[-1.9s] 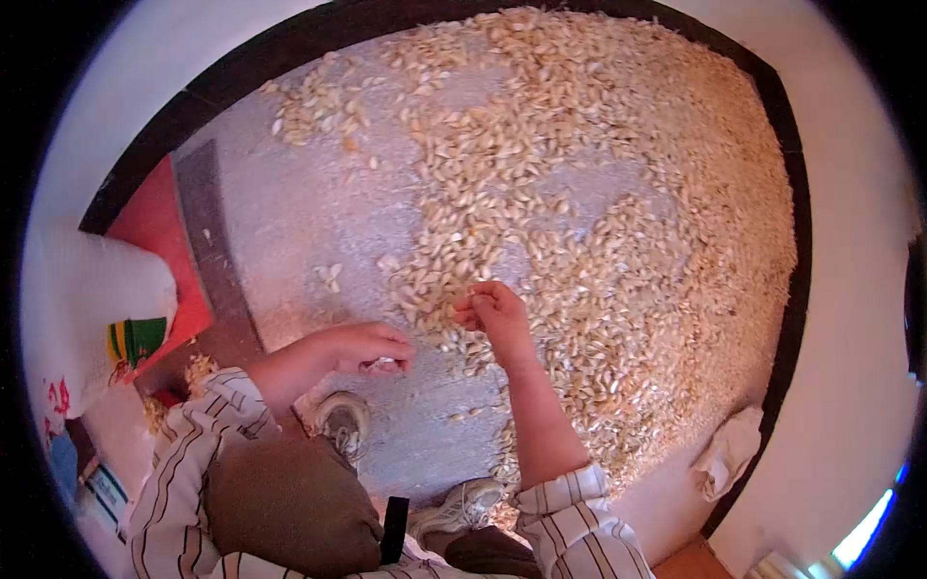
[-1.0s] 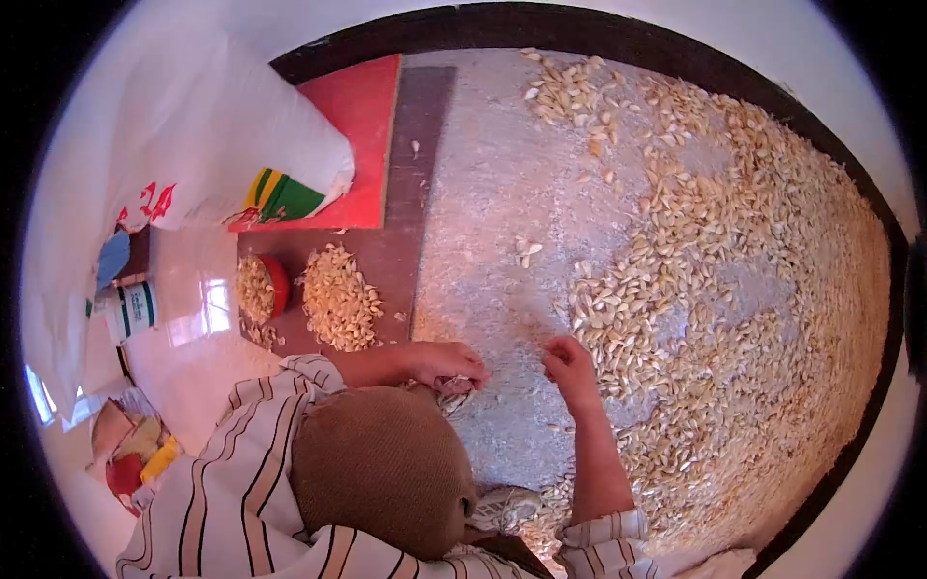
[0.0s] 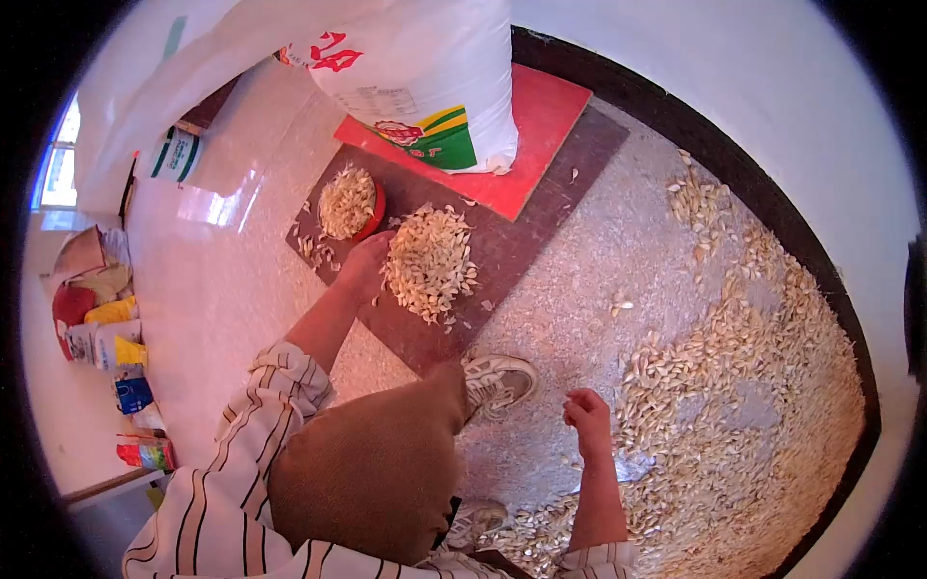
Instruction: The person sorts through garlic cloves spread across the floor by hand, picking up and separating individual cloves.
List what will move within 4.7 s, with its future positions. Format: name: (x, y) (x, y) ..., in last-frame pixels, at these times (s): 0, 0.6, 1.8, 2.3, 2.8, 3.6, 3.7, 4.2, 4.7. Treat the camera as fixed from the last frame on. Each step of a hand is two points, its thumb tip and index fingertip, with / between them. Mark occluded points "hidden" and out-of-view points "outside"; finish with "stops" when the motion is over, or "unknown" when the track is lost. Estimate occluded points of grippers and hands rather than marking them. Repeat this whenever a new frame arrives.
left hand: (382, 238)/(396, 238) (482, 327)/(494, 338) (391, 271)/(399, 268) (435, 284)/(444, 282) (462, 295)/(471, 292) (536, 350)/(537, 352) (545, 356)/(546, 360) (391, 284)/(393, 291) (291, 238)/(298, 239)
right hand: (567, 404)/(569, 397) (503, 356)/(507, 348) (659, 402)/(660, 398) (667, 400)/(679, 388) (652, 399)/(658, 393) (601, 374)/(597, 374) (559, 361)/(559, 362) (566, 359)/(565, 356) (637, 393)/(645, 387)

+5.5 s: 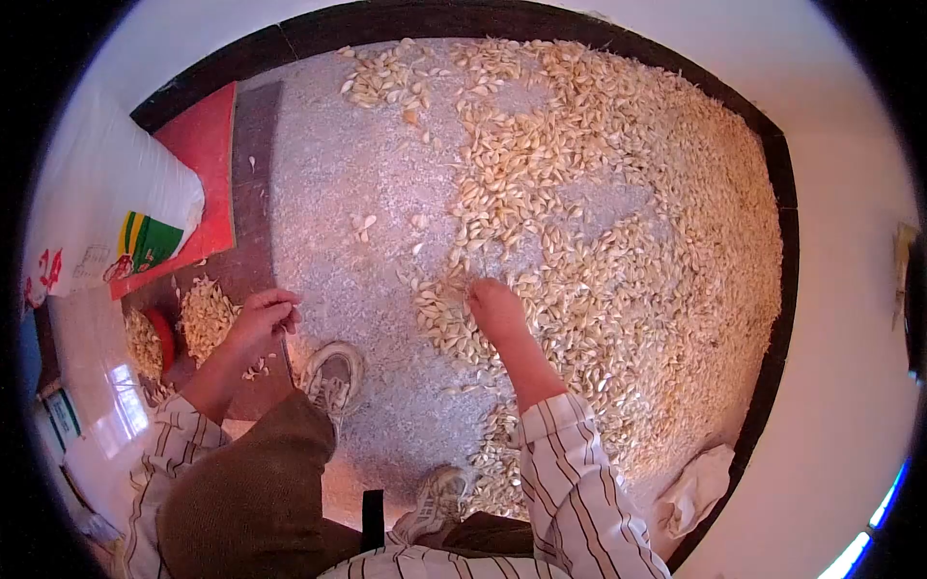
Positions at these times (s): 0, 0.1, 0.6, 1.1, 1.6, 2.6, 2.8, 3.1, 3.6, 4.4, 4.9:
left hand: (287, 304)/(295, 302) (296, 299)/(305, 297) (357, 284)/(366, 284) (414, 272)/(425, 284) (414, 272)/(421, 276) (434, 280)/(439, 287) (437, 279)/(440, 287) (431, 286)/(436, 292) (432, 286)/(438, 292) (444, 278)/(455, 270) (445, 292)/(449, 296)
right hand: (473, 294)/(479, 290) (485, 273)/(489, 271) (495, 273)/(498, 261) (443, 274)/(448, 262) (470, 279)/(478, 278) (524, 311)/(528, 308) (547, 281)/(550, 276) (538, 289)/(541, 285) (545, 292)/(555, 285) (534, 309)/(538, 304) (455, 308)/(454, 291)

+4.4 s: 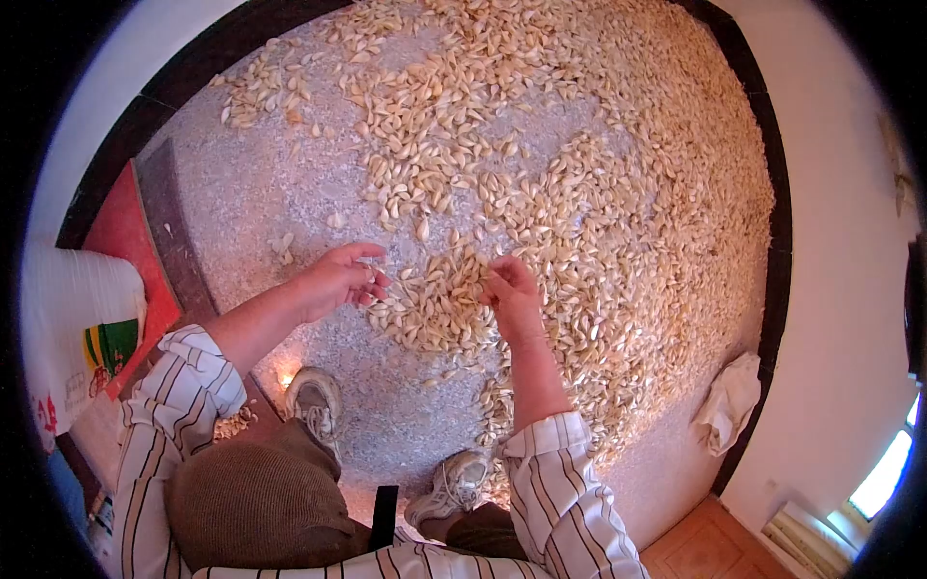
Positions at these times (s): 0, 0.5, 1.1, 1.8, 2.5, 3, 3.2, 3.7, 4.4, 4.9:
pale garlic clove: hidden hidden hidden hidden hidden hidden hidden (464, 294) (439, 308) (421, 307)
left hand: (372, 276)/(385, 260) (379, 289)/(387, 290) (375, 285)/(389, 282) (392, 291)/(404, 277) (374, 289)/(387, 292) (378, 297)/(384, 304) (376, 296)/(383, 302) (382, 300)/(389, 306) (398, 305)/(404, 308) (407, 311)/(411, 301)
right hand: (486, 275)/(489, 268) (392, 305)/(386, 287) (489, 283)/(498, 267) (413, 308)/(419, 297) (486, 332)/(489, 319) (475, 273)/(479, 262) (482, 281)/(487, 274) (461, 290)/(463, 284) (436, 302)/(432, 296) (437, 294)/(428, 291)

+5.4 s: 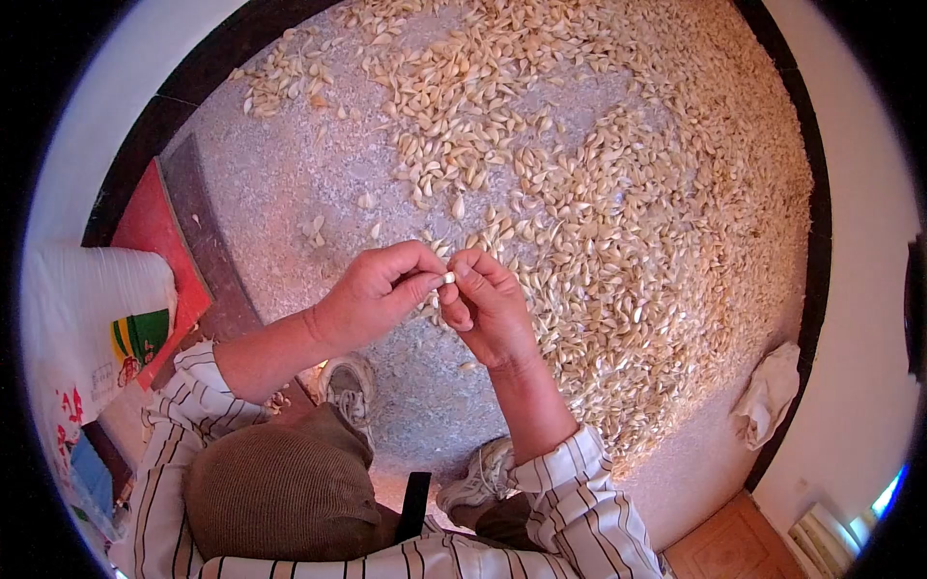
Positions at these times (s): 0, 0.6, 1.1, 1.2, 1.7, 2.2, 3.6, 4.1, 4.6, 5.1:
pale garlic clove: (449, 278) (444, 279) (445, 278) (441, 279) (450, 282) (451, 288) (445, 293) (445, 289) (441, 293) (439, 301)
left hand: (434, 283)/(435, 281) (430, 288)/(425, 286) (428, 284)/(423, 279) (428, 283)/(423, 278) (433, 293)/(421, 284) (432, 298)/(422, 290) (429, 283)/(433, 286) (424, 282)/(430, 280) (430, 287)/(425, 301) (435, 294)/(427, 310)
right hand: (467, 262)/(459, 271) (457, 264)/(452, 269) (459, 264)/(450, 264) (456, 271)/(449, 263) (455, 290)/(451, 266) (453, 303)/(447, 272) (458, 292)/(458, 269) (462, 284)/(462, 272) (445, 293)/(441, 284) (450, 292)/(448, 285)

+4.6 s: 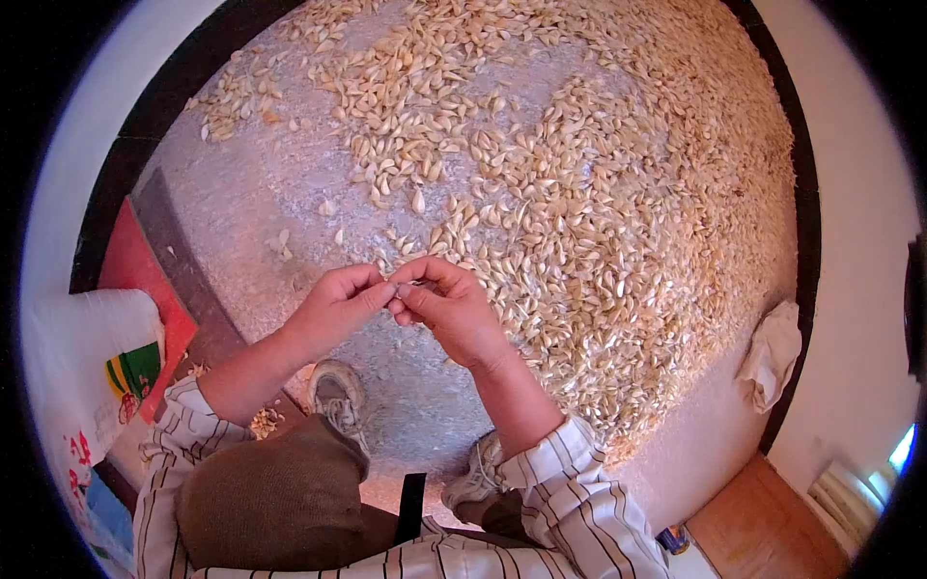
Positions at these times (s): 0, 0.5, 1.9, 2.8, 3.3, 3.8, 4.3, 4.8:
pale garlic clove: (398, 291) (400, 299) (373, 310) hidden hidden hidden hidden hidden
left hand: (387, 286)/(385, 300) (394, 292)/(390, 310) (375, 268)/(390, 293) (378, 294)/(387, 306) (372, 294)/(381, 306) unknown
right hand: (402, 290)/(397, 281) (410, 289)/(406, 282) (396, 309)/(392, 293) (540, 218)/(545, 203) (520, 243)/(530, 230) (543, 245)/(543, 246) (525, 265)/(534, 253) (504, 307)/(504, 293)

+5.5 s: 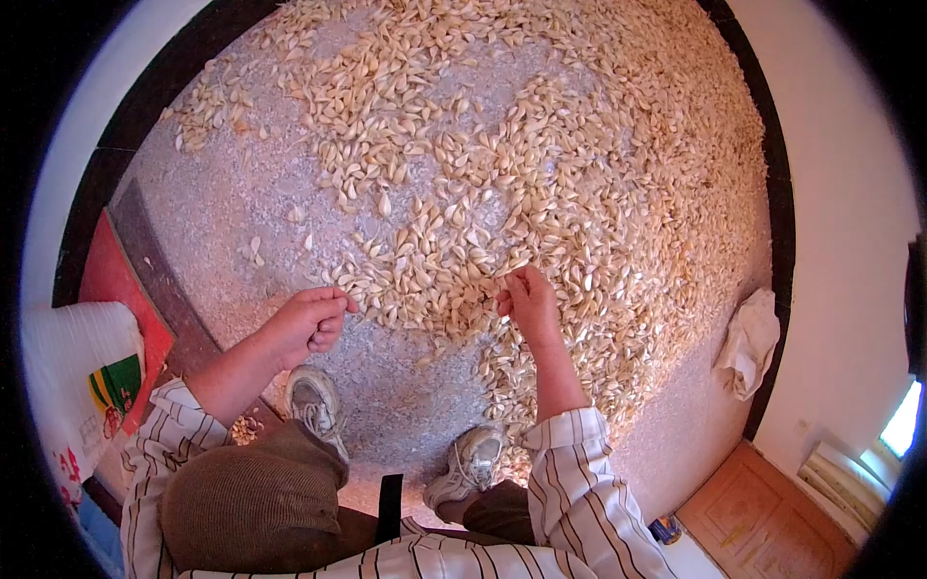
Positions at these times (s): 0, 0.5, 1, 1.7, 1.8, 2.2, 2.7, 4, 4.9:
pale garlic clove: hidden hidden hidden (437, 305) (407, 310) (376, 302) (368, 295) (374, 296) (378, 288)
right hand: (510, 278)/(506, 282) (529, 264)/(528, 255) (492, 284)/(495, 274) (445, 295)/(449, 298) (416, 307)/(420, 311) (373, 320)/(383, 317) (374, 302)/(374, 288) (382, 290)/(378, 287) (390, 282)/(380, 280)

